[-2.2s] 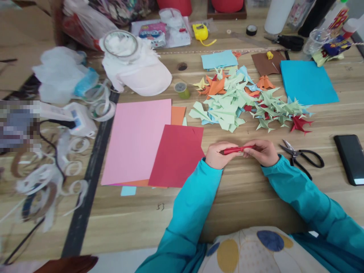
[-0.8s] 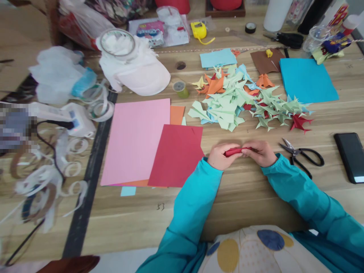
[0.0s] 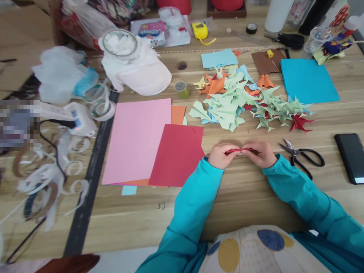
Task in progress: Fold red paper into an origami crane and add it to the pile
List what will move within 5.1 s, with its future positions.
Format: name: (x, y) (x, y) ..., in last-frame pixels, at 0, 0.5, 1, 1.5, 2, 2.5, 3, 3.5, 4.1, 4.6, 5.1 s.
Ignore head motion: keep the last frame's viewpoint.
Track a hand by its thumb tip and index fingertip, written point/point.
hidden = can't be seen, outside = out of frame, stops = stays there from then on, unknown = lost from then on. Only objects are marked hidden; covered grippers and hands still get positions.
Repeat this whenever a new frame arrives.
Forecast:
left hand: (242, 152)/(241, 150) (242, 152)/(241, 151) (242, 151)/(240, 152) (242, 152)/(241, 149) (240, 150)/(238, 149) (237, 148)/(239, 150) (241, 150)/(240, 148) (241, 149)/(242, 153) (235, 143)/(234, 147) (235, 142)/(235, 148) (239, 146)/(237, 146)

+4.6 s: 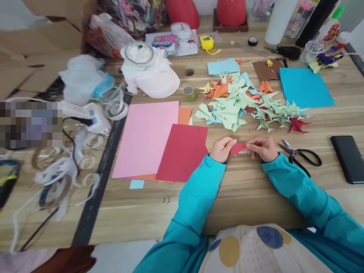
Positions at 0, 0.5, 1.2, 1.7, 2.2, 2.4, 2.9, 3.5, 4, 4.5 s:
small folded red paper: (238, 148) (240, 148) (244, 147) (245, 148) (248, 147) (246, 149) (248, 151) (246, 171) (246, 176) (244, 176)
left hand: (237, 140)/(236, 147) (241, 144)/(238, 145) (241, 147)/(240, 145) (243, 151)/(246, 146) (242, 151)/(246, 147) (243, 153)/(245, 148) (245, 155)/(247, 153) (252, 164)/(248, 160) (251, 165)/(249, 166) (250, 163)/(250, 167)
right hand: (247, 146)/(246, 147) (248, 148)/(246, 146) (246, 152)/(244, 146) (246, 151)/(243, 147) (246, 149)/(243, 144) (245, 150)/(242, 147) (243, 153)/(241, 150) (257, 164)/(252, 160) (255, 166)/(252, 164) (253, 165)/(250, 165)

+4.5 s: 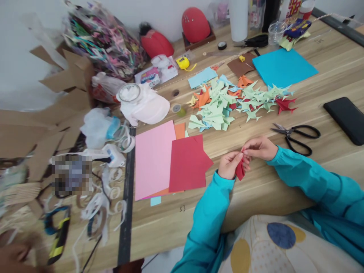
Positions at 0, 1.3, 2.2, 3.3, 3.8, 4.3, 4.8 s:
small folded red paper: (241, 167) (239, 170) (240, 154) stops

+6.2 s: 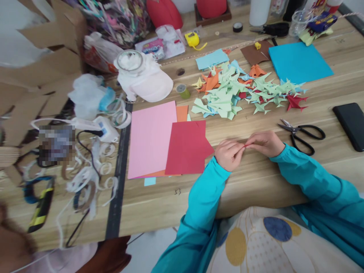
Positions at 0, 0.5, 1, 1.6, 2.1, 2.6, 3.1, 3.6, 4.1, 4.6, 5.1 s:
small folded red paper: (246, 145) (245, 145) (245, 147) (243, 145) (243, 147) (242, 147) (244, 145) (245, 145) (240, 150) (240, 147) (244, 145)

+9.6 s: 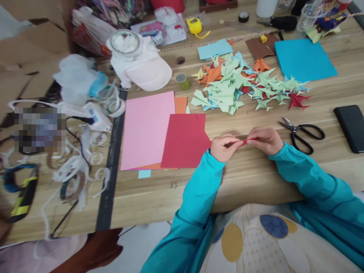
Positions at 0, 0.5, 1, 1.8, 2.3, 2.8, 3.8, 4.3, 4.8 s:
small folded red paper: (243, 142) (240, 143) (239, 138) (240, 137) (240, 135) (237, 137) (234, 129) (246, 130) (242, 131)
left hand: (244, 143)/(243, 144) (238, 137)/(241, 143) (245, 141)/(242, 135) (248, 142)/(243, 130) (249, 140)/(239, 124) (246, 137)/(239, 128) (246, 131)/(241, 124) (244, 132)/(247, 130) (244, 132)/(245, 132)
right hand: (248, 143)/(247, 144) (248, 142)/(248, 144) (248, 141)/(247, 139) (249, 138)/(248, 137) (249, 134)/(250, 138) (249, 137)/(248, 140) (244, 131)/(247, 135) (246, 127)/(249, 134) (245, 133)/(244, 131)

